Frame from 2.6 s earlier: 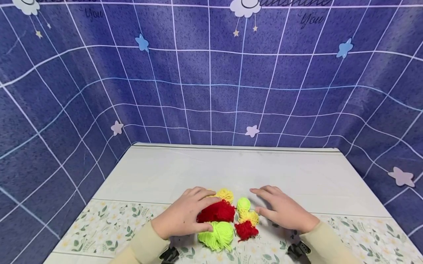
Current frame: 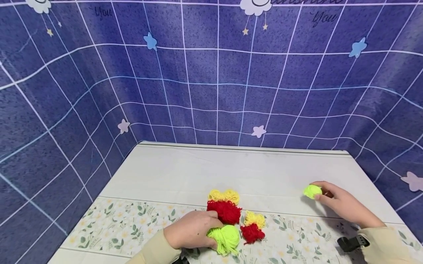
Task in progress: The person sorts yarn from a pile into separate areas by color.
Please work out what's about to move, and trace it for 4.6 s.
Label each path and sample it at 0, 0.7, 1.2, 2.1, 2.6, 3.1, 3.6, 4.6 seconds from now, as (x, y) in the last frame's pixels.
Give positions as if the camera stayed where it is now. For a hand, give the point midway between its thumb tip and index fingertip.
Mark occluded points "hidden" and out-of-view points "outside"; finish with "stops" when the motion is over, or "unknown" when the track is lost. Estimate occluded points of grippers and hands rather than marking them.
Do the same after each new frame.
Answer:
small neon green yarn ball: (313, 192) (322, 196) stops
large neon green yarn skein: (225, 239) (228, 238) (243, 217) (299, 196) (305, 196) stops
left hand: (218, 240) (220, 236) (235, 216) (287, 196) (294, 195) (296, 195) (296, 191) (248, 196)
right hand: (306, 190) (314, 194) (315, 193) (318, 194) (318, 194) (317, 193) (313, 189) (272, 196)

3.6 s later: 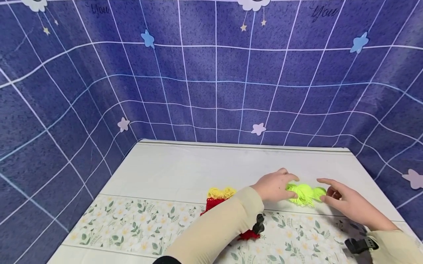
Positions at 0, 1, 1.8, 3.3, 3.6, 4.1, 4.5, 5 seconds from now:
small red yarn bundle: (249, 235) (249, 235) (245, 229) (254, 194) (252, 175) (246, 164) stops
large red yarn skein: (212, 205) (212, 205) (222, 209) (221, 213) stops
left hand: (295, 189) (246, 194) (221, 208) stops
right hand: (312, 187) (270, 195) (240, 229) (247, 194) (246, 176) (241, 165) stops

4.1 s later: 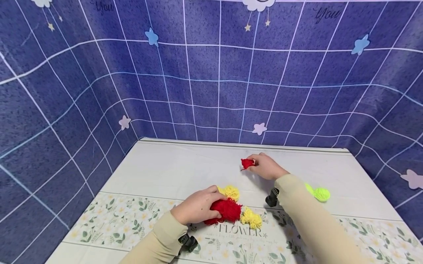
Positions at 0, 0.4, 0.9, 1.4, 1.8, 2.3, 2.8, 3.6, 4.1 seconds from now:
large red yarn skein: (225, 210) (225, 210) (226, 211) (226, 177) (227, 165) stops
left hand: (221, 207) (220, 207) (220, 205) (219, 174) (220, 162) (221, 160) (220, 160) (217, 167) (220, 187)
right hand: (242, 165) (240, 164) (240, 164) (245, 165) (247, 166) (247, 166) (247, 166) (245, 174) (244, 199)

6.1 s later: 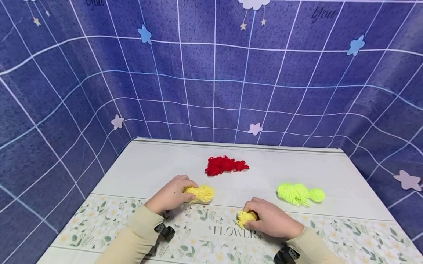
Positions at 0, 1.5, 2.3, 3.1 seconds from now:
large yellow yarn skein: (200, 193) (170, 185) stops
small yellow yarn bundle: (246, 218) (246, 218) (225, 207) (186, 184)
left hand: (192, 193) (162, 184) (163, 182) (163, 181)
right hand: (240, 223) (240, 223) (218, 209) (183, 184)

